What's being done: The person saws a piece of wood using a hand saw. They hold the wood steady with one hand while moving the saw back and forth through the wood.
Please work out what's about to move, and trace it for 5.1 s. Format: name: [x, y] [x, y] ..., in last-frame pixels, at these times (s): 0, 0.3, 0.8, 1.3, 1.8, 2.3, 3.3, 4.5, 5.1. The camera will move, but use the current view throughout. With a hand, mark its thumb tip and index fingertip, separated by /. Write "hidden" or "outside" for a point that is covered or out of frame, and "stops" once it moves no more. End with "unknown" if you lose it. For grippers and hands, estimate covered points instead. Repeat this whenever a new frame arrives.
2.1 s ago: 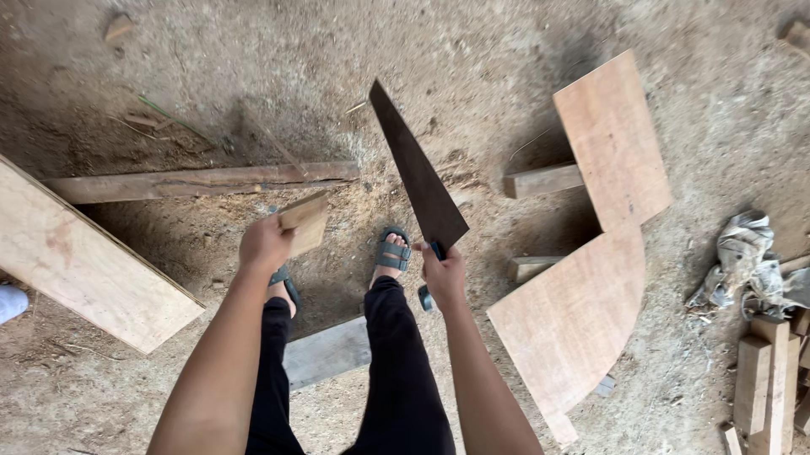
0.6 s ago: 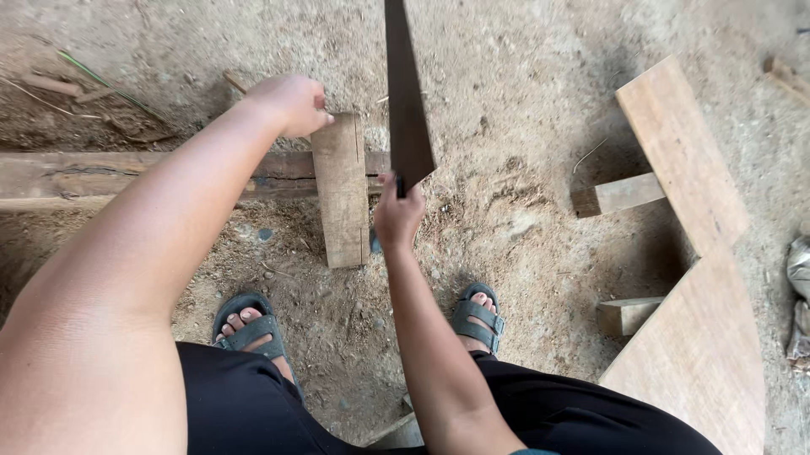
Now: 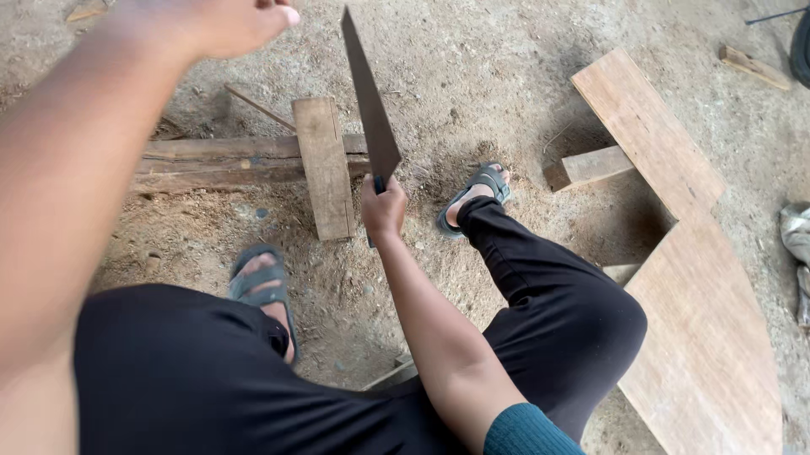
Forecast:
hand saw: [373, 114] [350, 127] [352, 138] [350, 137] [352, 135] [347, 125] [347, 169] [351, 180] [353, 203]
short wooden board: [324, 168] [324, 168] [338, 179] stops
left hand: [287, 19]/[268, 21] [268, 44]/[261, 39] [333, 112]/[325, 122] [336, 101]/[325, 123] [334, 101]/[323, 121] [335, 106]/[321, 126] [330, 99]/[320, 120] [331, 99]/[321, 113] [331, 104]/[319, 120]
right hand: [367, 181]/[369, 194] [348, 188]/[350, 191] [354, 207]/[354, 212] [349, 202]/[348, 207] [349, 203]/[350, 202] [349, 192]/[351, 191] [350, 239]/[354, 212] [350, 251]/[354, 244] [357, 278]/[361, 261]

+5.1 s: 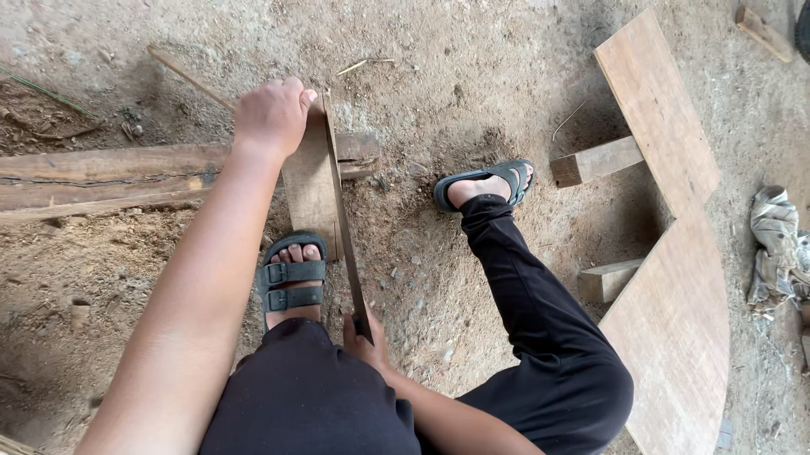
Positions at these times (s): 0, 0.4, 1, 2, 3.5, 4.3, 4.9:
hand saw: [342, 217] [342, 216] [343, 170] [337, 176] [345, 196] [346, 221] [339, 165]
right hand: [352, 315]/[354, 289] [349, 311]/[354, 279] [346, 265]/[346, 267] [348, 272]/[352, 246] [351, 292]/[355, 267] [356, 308]/[364, 278] [342, 253]/[352, 221]

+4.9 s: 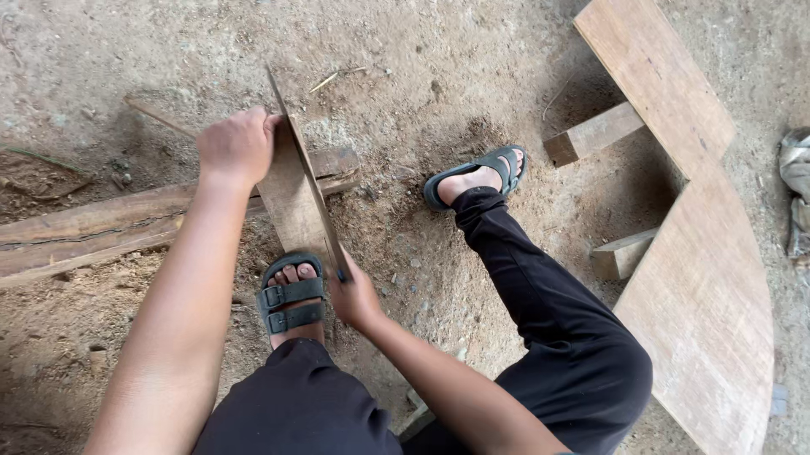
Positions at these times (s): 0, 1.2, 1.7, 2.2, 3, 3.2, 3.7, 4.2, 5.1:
hand saw: [311, 183] [330, 227] [329, 237] [339, 243] [332, 245] [323, 210] [317, 190] [317, 181] [320, 193]
right hand: [328, 268]/[333, 236] [360, 326]/[359, 290] [347, 330]/[349, 293] [348, 334]/[353, 343] [349, 333]/[349, 310] [332, 295]/[335, 294] [335, 277]/[335, 265] [336, 273]/[337, 272] [335, 280]/[338, 280]

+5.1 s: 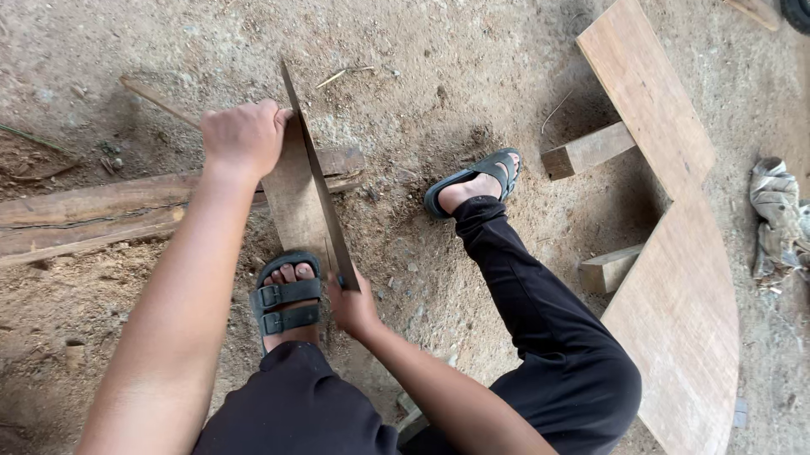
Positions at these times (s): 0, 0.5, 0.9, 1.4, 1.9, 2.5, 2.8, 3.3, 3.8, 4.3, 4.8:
hand saw: [321, 187] [318, 167] [324, 188] [322, 173] [320, 180] [339, 235] [324, 177] [327, 199] [328, 195] [331, 219] [336, 224]
right hand: [331, 276]/[334, 277] [328, 264]/[331, 260] [332, 282]/[334, 284] [332, 264]/[332, 259] [333, 273]/[335, 244] [355, 334]/[356, 304] [338, 279]/[339, 279] [339, 294]/[338, 281] [337, 287]/[337, 290] [342, 313]/[344, 297] [344, 319]/[345, 331]

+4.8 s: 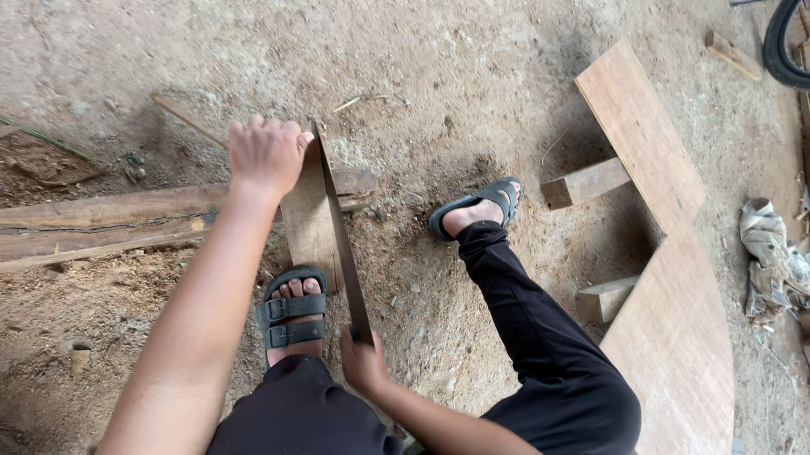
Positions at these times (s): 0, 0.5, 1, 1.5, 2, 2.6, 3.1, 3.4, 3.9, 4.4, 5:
hand saw: [340, 238] [339, 257] [341, 257] [339, 250] [339, 250] [331, 221] [335, 241] [344, 244] [343, 241] [336, 201] [330, 198]
thin wood strip: [192, 123] [192, 123] [192, 123] [192, 123] [192, 123] [192, 123] [192, 123] [198, 132] [194, 147] stops
left hand: [306, 133]/[281, 155] [307, 137]/[289, 149] [306, 135]/[288, 148] [302, 134]/[281, 149] [302, 136]/[284, 149] [304, 134]/[282, 144] [300, 138]/[285, 146] [262, 148]/[232, 136] [209, 181]/[199, 157] [305, 120]/[300, 138] [293, 119]/[293, 147]
right hand: [345, 331]/[346, 344] [346, 347]/[351, 317] [353, 353]/[357, 315] [347, 343]/[350, 307] [351, 346]/[349, 347] [341, 309]/[342, 278] [342, 334]/[345, 304] [346, 327]/[345, 323] [348, 323]/[350, 329] [340, 285]/[341, 279] [336, 289]/[339, 264]

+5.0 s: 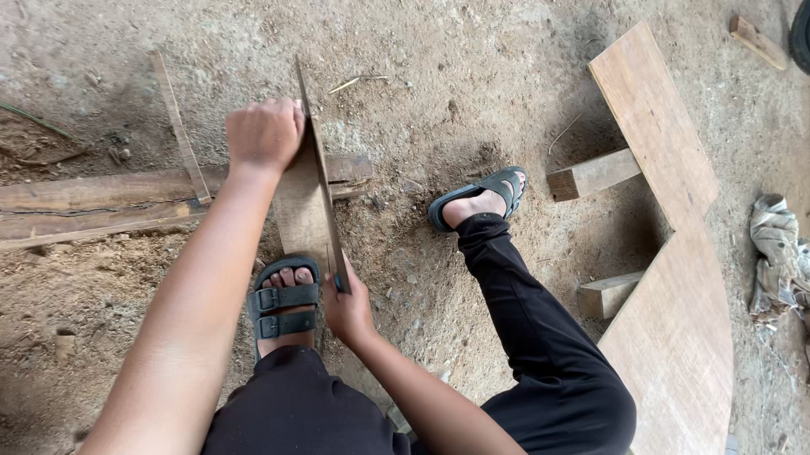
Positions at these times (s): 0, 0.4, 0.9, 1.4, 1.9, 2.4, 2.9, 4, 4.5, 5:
hand saw: [324, 183] [326, 183] [325, 197] [327, 205] [319, 170] [328, 213] [331, 230] stops
short wooden board: [302, 198] [302, 197] [303, 199] [298, 198] [297, 185] stops
left hand: [287, 99]/[287, 128] [293, 102]/[287, 127] [292, 100]/[285, 130] [291, 99]/[284, 119] [269, 104]/[255, 95] [266, 94]/[263, 98] [267, 94]/[264, 97] [267, 96]/[261, 97] [267, 95]/[260, 100] [269, 99]/[261, 104]
right hand: [328, 277]/[331, 252] [330, 270]/[333, 278] [328, 290]/[337, 258] [336, 293]/[336, 276] [325, 267]/[331, 235] [336, 309]/[343, 277] [339, 325]/[346, 288] [335, 324]/[342, 291] [337, 336]/[341, 298] [334, 332]/[342, 297]

